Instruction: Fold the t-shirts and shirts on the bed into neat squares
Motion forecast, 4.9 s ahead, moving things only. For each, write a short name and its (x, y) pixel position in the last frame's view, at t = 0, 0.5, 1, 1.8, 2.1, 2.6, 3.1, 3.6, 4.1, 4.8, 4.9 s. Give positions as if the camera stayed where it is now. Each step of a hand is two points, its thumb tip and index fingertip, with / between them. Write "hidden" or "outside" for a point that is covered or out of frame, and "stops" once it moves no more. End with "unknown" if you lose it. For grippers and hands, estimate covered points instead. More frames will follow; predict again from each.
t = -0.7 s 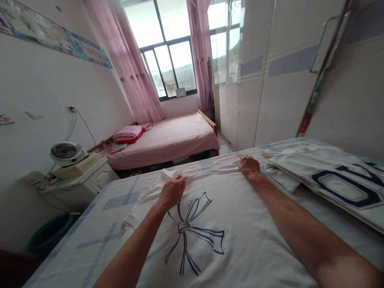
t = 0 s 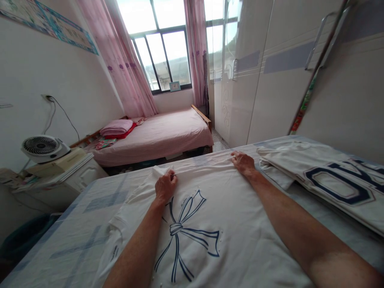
white t-shirt with a blue bow print: (213, 228) (213, 227) (212, 228) (201, 231) (200, 229) (200, 231) (202, 229) (202, 229) (203, 228) (203, 233) (202, 232)
left hand: (174, 177)/(175, 176) (173, 174)/(174, 174) (171, 174)/(172, 173) (181, 191)/(179, 180) (133, 188)/(136, 189) (135, 187)/(138, 185) (143, 197)/(141, 186) (135, 229)/(131, 213) (112, 234)/(109, 246) (123, 238)/(124, 211) (127, 241)/(130, 215)
right hand: (234, 158)/(231, 156) (237, 153)/(235, 152) (235, 155)/(233, 151) (215, 169)/(214, 161) (215, 169)/(214, 161) (215, 169)/(215, 161) (219, 163)/(222, 155) (235, 187)/(235, 174) (261, 182)/(266, 179) (259, 183)/(251, 174) (259, 186)/(250, 178)

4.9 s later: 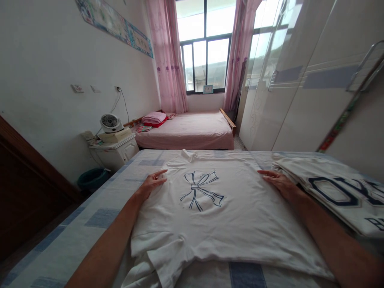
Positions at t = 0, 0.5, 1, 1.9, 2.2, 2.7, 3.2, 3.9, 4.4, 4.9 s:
white t-shirt with a blue bow print: (211, 197) (212, 193) (214, 139) (212, 180) (212, 182) (215, 185) (213, 191) (212, 189) (212, 189) (205, 190)
left hand: (169, 179)/(168, 171) (166, 172)/(164, 167) (156, 119)/(152, 112) (156, 181)/(155, 167) (161, 182)/(161, 174) (152, 194)/(156, 183) (148, 210)/(155, 203) (175, 217)/(176, 202) (153, 191)/(156, 187) (152, 175)/(151, 176)
right hand: (263, 177)/(258, 173) (270, 172)/(267, 167) (283, 121)/(287, 117) (279, 187)/(277, 180) (278, 188)/(275, 180) (291, 196)/(283, 188) (296, 204)/(290, 199) (266, 191)/(262, 184) (251, 192)/(248, 182) (234, 188)/(232, 179)

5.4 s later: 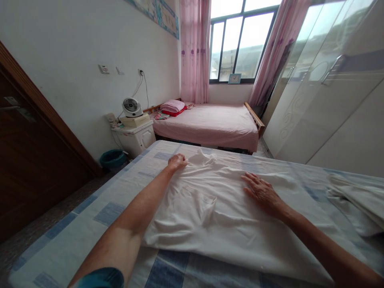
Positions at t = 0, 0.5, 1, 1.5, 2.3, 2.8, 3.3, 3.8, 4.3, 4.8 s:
white t-shirt with a blue bow print: (227, 203) (231, 208) (238, 210) (239, 210) (238, 209) (239, 202) (241, 201) (243, 202) (242, 204) (244, 214)
left hand: (188, 162)/(185, 162) (203, 171)/(208, 169) (210, 164)/(216, 164) (218, 162)/(220, 162) (216, 160)/(216, 161) (200, 150)/(202, 151) (187, 189)/(185, 186) (187, 191)/(186, 190) (181, 193)/(187, 190) (170, 226)/(175, 230)
right hand: (245, 188)/(242, 179) (235, 188)/(229, 178) (291, 175)/(280, 169) (287, 174)/(287, 173) (276, 173)/(274, 167) (287, 163)/(284, 156) (215, 196)/(219, 209) (215, 202)/(212, 202) (214, 208)/(210, 205) (222, 230)/(212, 229)

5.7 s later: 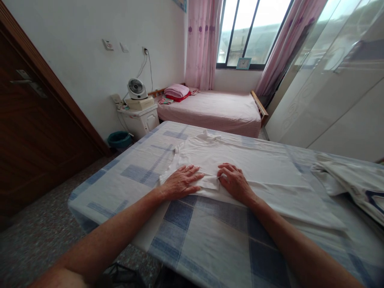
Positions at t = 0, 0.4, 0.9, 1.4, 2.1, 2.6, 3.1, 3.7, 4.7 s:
left hand: (199, 190)/(204, 176) (199, 191)/(203, 175) (183, 156)/(185, 154) (181, 171)/(183, 167) (189, 169)/(183, 173) (188, 165)/(186, 167) (190, 155)/(188, 155) (198, 169)/(200, 158) (197, 176)/(195, 163)
right hand: (223, 177)/(218, 177) (218, 191)/(210, 185) (277, 173)/(270, 169) (300, 191)/(296, 186) (307, 192)/(305, 191) (310, 190)/(308, 189) (311, 183)/(310, 182) (292, 183)/(289, 171) (207, 184)/(208, 167)

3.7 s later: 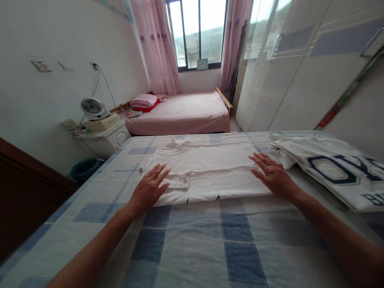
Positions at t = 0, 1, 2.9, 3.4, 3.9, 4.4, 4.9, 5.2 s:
white t-shirt with a blue bow print: (210, 170) (210, 170) (211, 180) (210, 182) (206, 181) stops
left hand: (167, 184)/(168, 170) (169, 190)/(165, 176) (160, 176)/(165, 174) (157, 167)/(159, 170) (160, 172)/(158, 180) (160, 172)/(154, 156) (155, 173)/(162, 168) (144, 171)/(150, 171)
right hand: (255, 169)/(251, 158) (178, 197)/(178, 178) (271, 162)/(266, 161) (269, 165)/(266, 163) (234, 162)/(229, 157) (188, 169)/(182, 163) (191, 177)/(186, 175) (190, 173)/(189, 173)

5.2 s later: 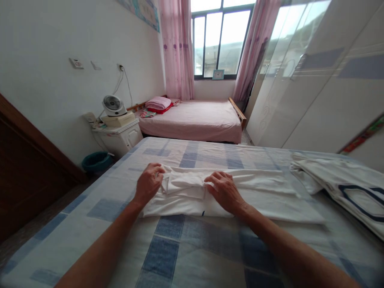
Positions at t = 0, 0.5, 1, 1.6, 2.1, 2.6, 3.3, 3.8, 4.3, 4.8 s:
left hand: (160, 173)/(165, 174) (171, 167)/(170, 169) (173, 165)/(175, 159) (181, 182)/(183, 173) (174, 184)/(176, 179) (170, 180)/(171, 177) (168, 185)/(171, 183) (168, 187)/(169, 190) (169, 184)/(168, 184) (169, 186)/(171, 185)
right hand: (207, 182)/(205, 182) (249, 174)/(245, 169) (242, 176)/(239, 167) (257, 181)/(258, 173) (295, 184)/(299, 191) (287, 179)/(285, 180) (203, 180)/(198, 178) stops

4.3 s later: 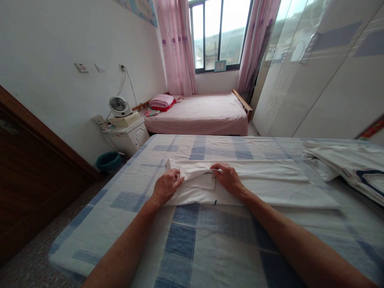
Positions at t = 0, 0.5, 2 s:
left hand: (182, 178)/(181, 178) (182, 179)/(184, 178) (177, 173)/(169, 179)
right hand: (216, 171)/(210, 170) (215, 172)/(210, 170) (244, 186)/(238, 185)

